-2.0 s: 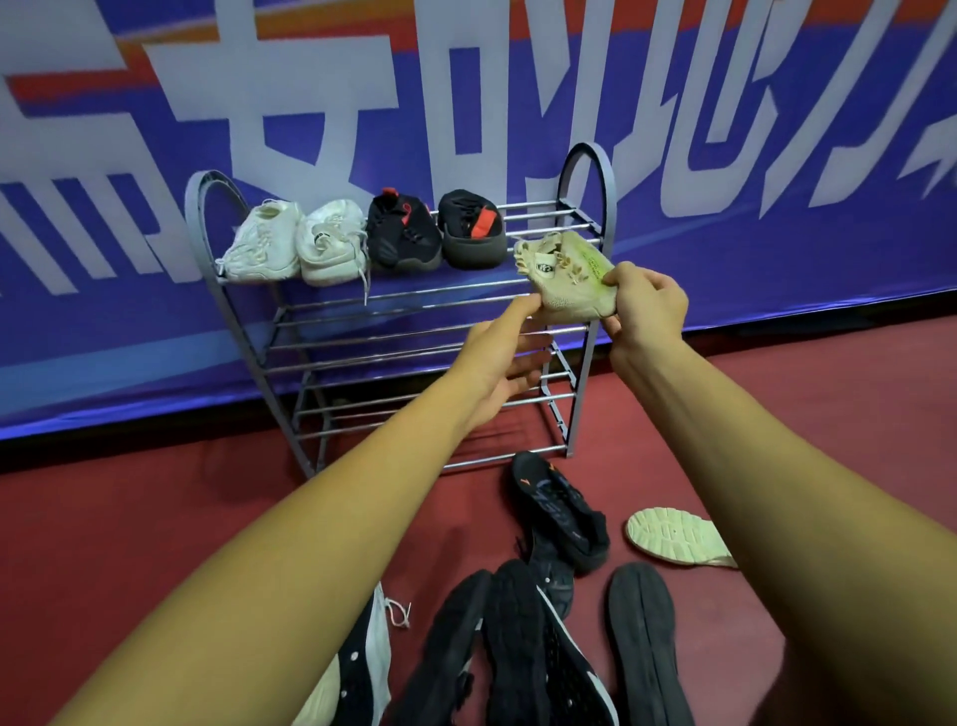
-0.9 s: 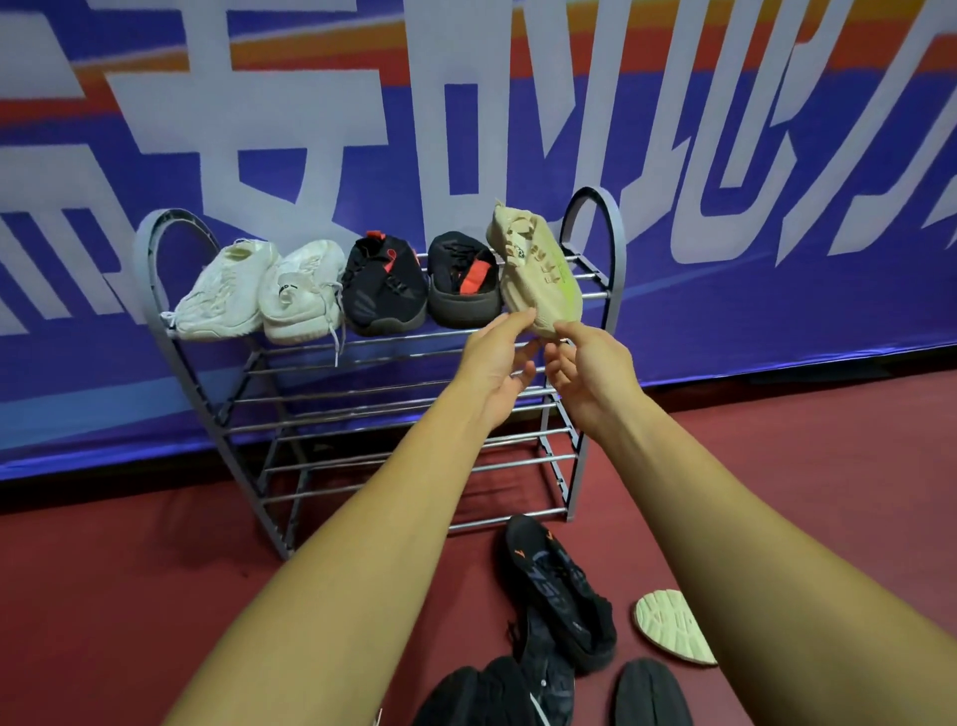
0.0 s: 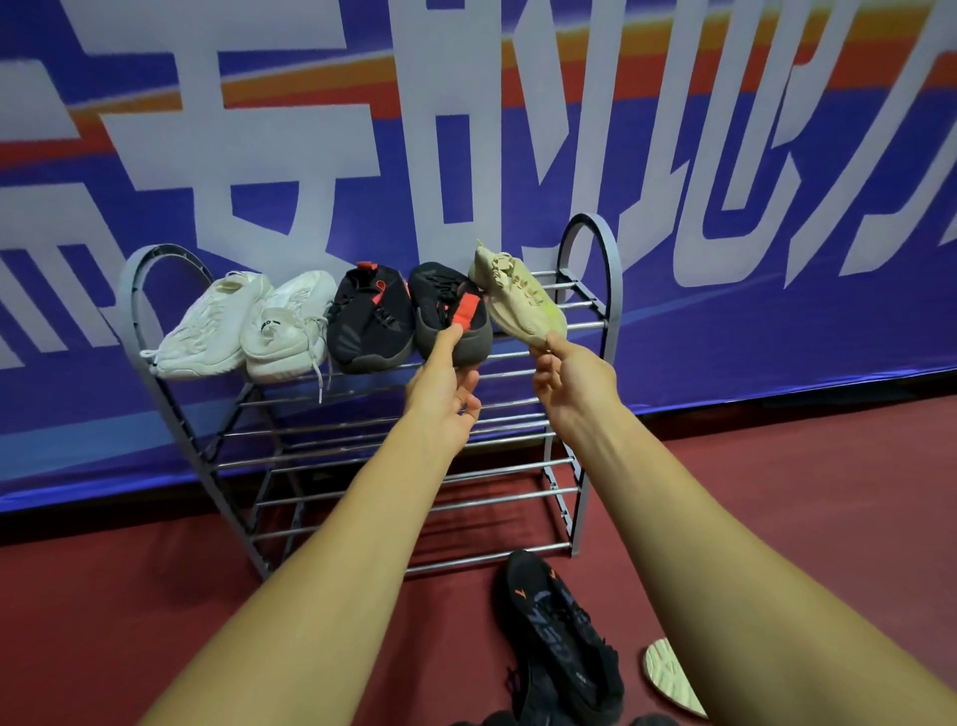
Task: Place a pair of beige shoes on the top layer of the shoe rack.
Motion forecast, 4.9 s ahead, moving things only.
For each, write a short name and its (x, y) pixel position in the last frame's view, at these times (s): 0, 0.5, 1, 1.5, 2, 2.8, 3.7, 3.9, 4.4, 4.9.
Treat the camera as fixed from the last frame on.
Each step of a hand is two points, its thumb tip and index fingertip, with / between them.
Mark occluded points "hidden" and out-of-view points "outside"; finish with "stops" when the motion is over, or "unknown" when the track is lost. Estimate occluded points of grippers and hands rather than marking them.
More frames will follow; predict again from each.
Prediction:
beige sneaker: outside outside outside outside outside outside outside (367, 672) (443, 518) (483, 513)
left hand: (472, 329)/(469, 350) (442, 373)/(444, 395) (352, 534)/(349, 547) (302, 710)/(284, 720) outside outside (329, 703)/outside (366, 619)/(357, 653) (428, 537)/(448, 469) (402, 587)/(438, 503)
right hand: (542, 339)/(534, 341) (496, 381)/(500, 388) (407, 528)/(414, 531) (314, 690)/(335, 684) outside outside (357, 674)/(382, 701) (393, 606)/(411, 636) (509, 496)/(509, 516) (548, 492)/(545, 492)

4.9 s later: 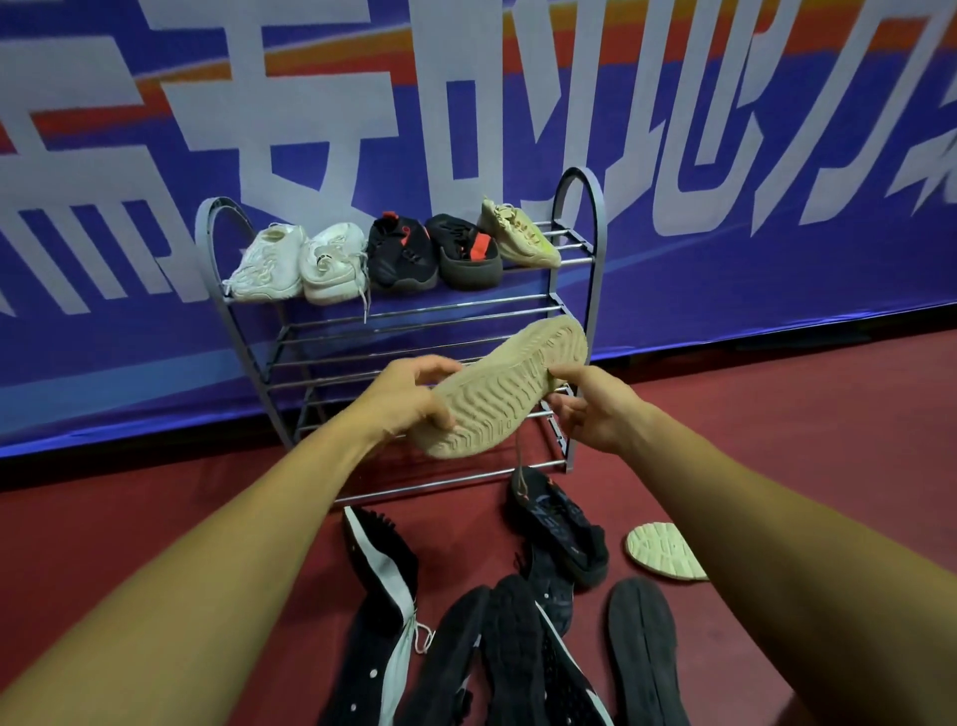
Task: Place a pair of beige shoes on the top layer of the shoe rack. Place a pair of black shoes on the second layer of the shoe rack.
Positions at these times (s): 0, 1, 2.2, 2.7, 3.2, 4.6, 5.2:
beige sneaker: (501, 388) (481, 312) (557, 235) (562, 234) stops
left hand: (447, 429)/(469, 378) (427, 304)/(404, 314) (588, 255)/(560, 263) (540, 268)/(536, 270) (528, 323)/(526, 322) (402, 612)/(386, 622) (399, 584)/(387, 597)
right hand: (549, 376)/(546, 379) (558, 305)/(547, 314) (599, 246)/(591, 256) (593, 235)/(583, 253) (582, 266)/(573, 289) (444, 607)/(458, 618) (427, 621)/(406, 596)

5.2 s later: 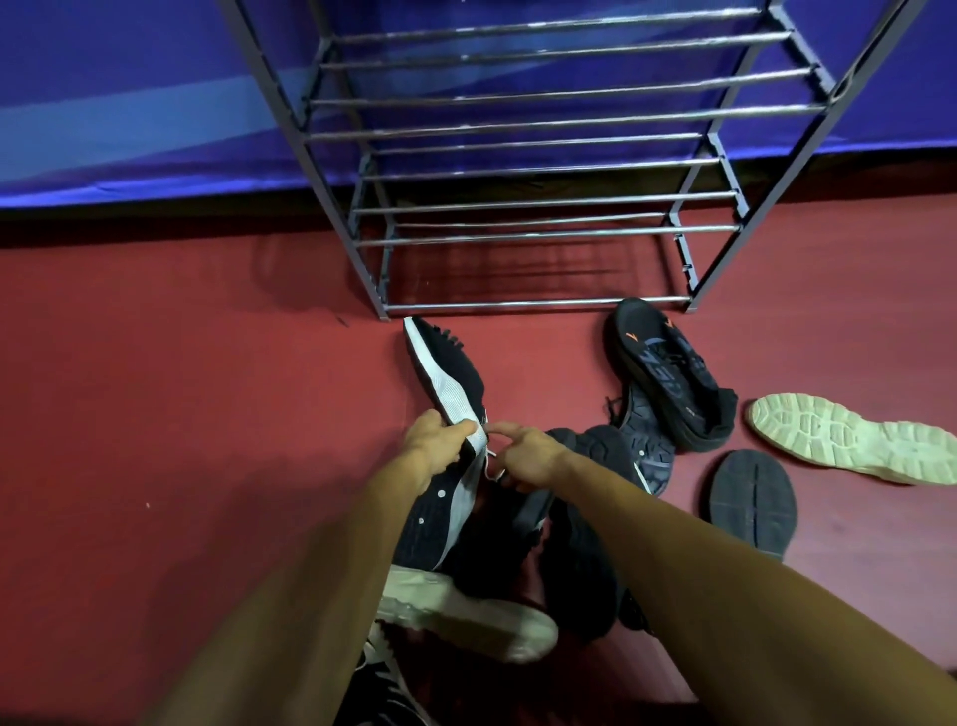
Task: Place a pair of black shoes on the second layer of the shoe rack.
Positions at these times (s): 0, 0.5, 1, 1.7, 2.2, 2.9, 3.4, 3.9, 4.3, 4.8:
black sneaker with green stripes and white sole: (447, 377) (483, 361) (440, 216) (367, 80) (349, 84) stops
left hand: (476, 421)/(461, 432) (491, 378)/(490, 393) (447, 276)/(438, 292) (368, 165)/(349, 150) (342, 140)/(332, 142) (379, 213)/(385, 220) (477, 336)/(471, 342) (570, 383)/(571, 379) (631, 472)/(624, 464) (659, 485)/(666, 468)
right hand: (505, 463)/(480, 431) (511, 373)/(501, 393) (470, 248)/(476, 253) (400, 149)/(405, 162) (373, 136)/(379, 142) (436, 248)/(436, 248) (489, 368)/(496, 374) (649, 400)/(659, 407) (679, 480)/(684, 490) (645, 529)/(648, 520)

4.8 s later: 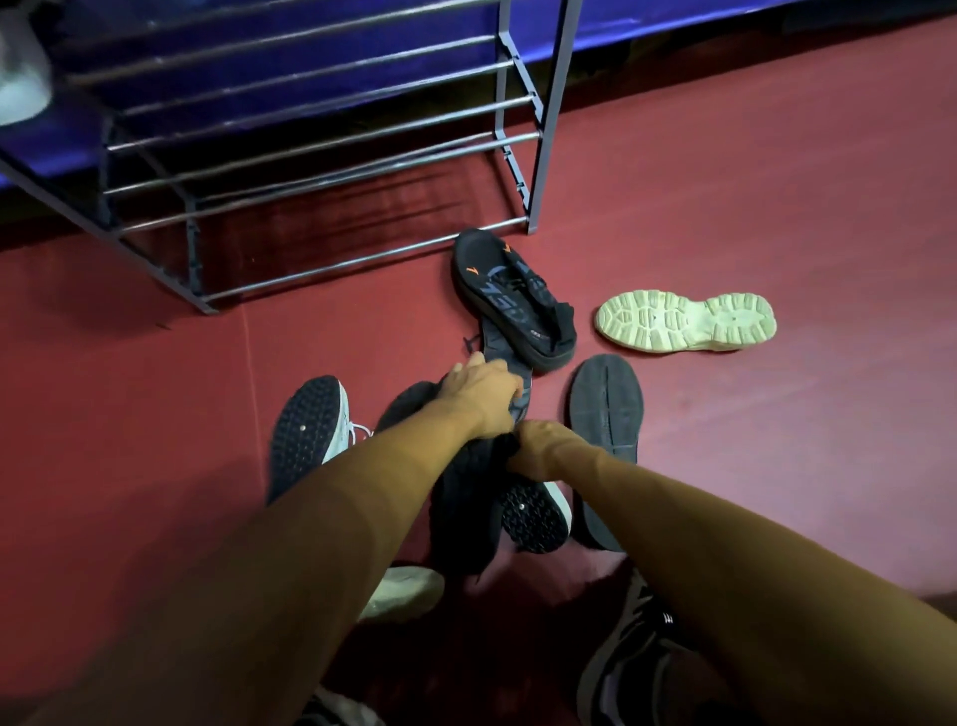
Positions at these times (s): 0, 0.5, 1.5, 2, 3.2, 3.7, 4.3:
light gray sneaker with black sole: (535, 501) (543, 481) (280, 230) (189, 101) (110, 10) (159, 45) (346, 242)
left hand: (509, 415)/(517, 396) (485, 415)/(505, 406) (136, 168)/(135, 203) (75, 197)/(39, 183) (112, 125)/(85, 101) (146, 151)/(120, 131) (317, 324)/(300, 301)
right hand: (508, 459)/(516, 448) (505, 453)/(509, 431) (362, 252)/(344, 210) (292, 96)/(251, 15) (133, 69)/(118, 10) (183, 109)/(173, 58) (400, 310)/(389, 279)

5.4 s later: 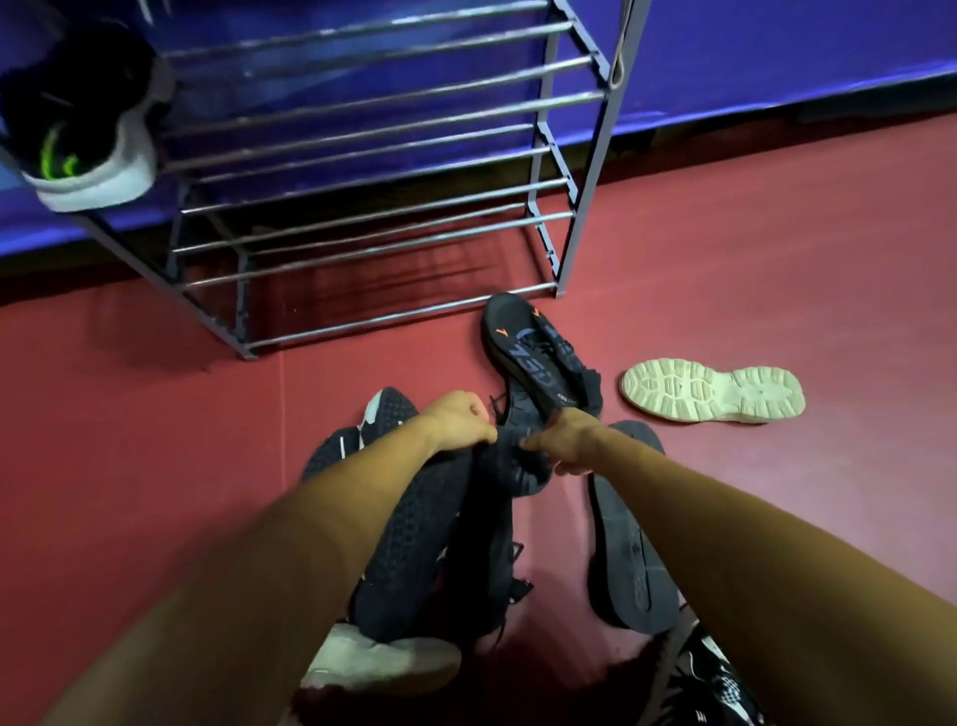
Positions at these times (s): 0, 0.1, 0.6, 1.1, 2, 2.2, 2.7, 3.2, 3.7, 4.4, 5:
black sneaker with green stripes and white sole: (522, 442) (526, 440) (531, 427) (522, 418) (286, 271) (249, 259) (265, 216) (236, 217) (257, 170) (223, 181) (98, 108)
left hand: (495, 438)/(491, 429) (505, 433)/(495, 426) (519, 445)/(511, 442) (521, 409)/(501, 408) (159, 357)/(236, 293) (121, 373)/(184, 297) (149, 332)/(176, 264) (255, 315)/(223, 254) (190, 308)/(183, 239) (203, 250)/(170, 219) (127, 179)/(127, 183)
right hand: (519, 445)/(543, 456) (521, 447)/(545, 454) (513, 443)/(558, 442) (511, 423)/(533, 433) (398, 175)/(391, 243) (396, 124)/(362, 224) (408, 49)/(383, 193) (269, 148)/(295, 179) (442, 28)/(359, 171) (299, 145)/(340, 148) (209, 179)/(210, 199)

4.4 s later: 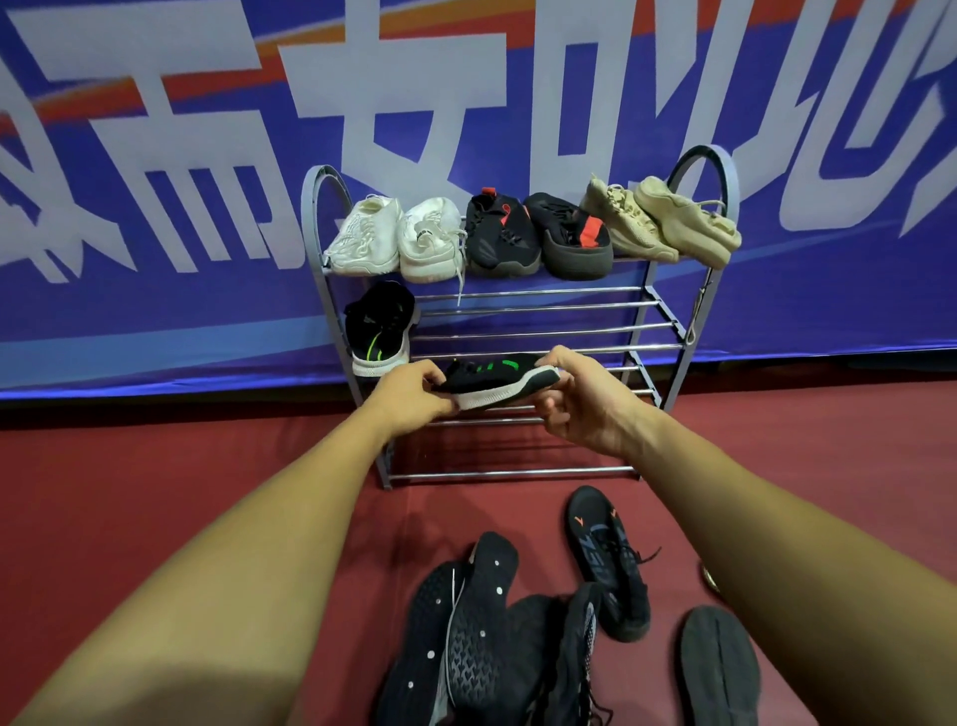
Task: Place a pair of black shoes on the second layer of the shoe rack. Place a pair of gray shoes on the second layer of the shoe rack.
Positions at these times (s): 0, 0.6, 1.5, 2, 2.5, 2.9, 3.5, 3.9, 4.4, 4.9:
light gray sneaker with black sole: (480, 624) (480, 624) (480, 624) (480, 624) (480, 624) (480, 624) (480, 616) (482, 614) (498, 566) (517, 435)
black sneaker with green stripes and white sole: (501, 382) (457, 347) (434, 326) (443, 330) (449, 344) stops
left hand: (456, 409)/(444, 391) (443, 373)/(440, 374) (432, 368)/(426, 369) (437, 372)/(434, 380) (512, 441)/(507, 443) (539, 526)/(536, 529) (473, 613)/(464, 609) (471, 626)/(461, 615) (477, 585)/(478, 573) (466, 489)/(484, 468)
right hand: (538, 371)/(563, 376) (478, 376)/(476, 386) (448, 350)/(448, 358) (462, 362)/(462, 378) (527, 454)/(538, 474) (578, 538)/(601, 566) (494, 628)/(517, 648) (476, 630)/(496, 629) (502, 572)/(515, 587) (589, 384)/(574, 433)

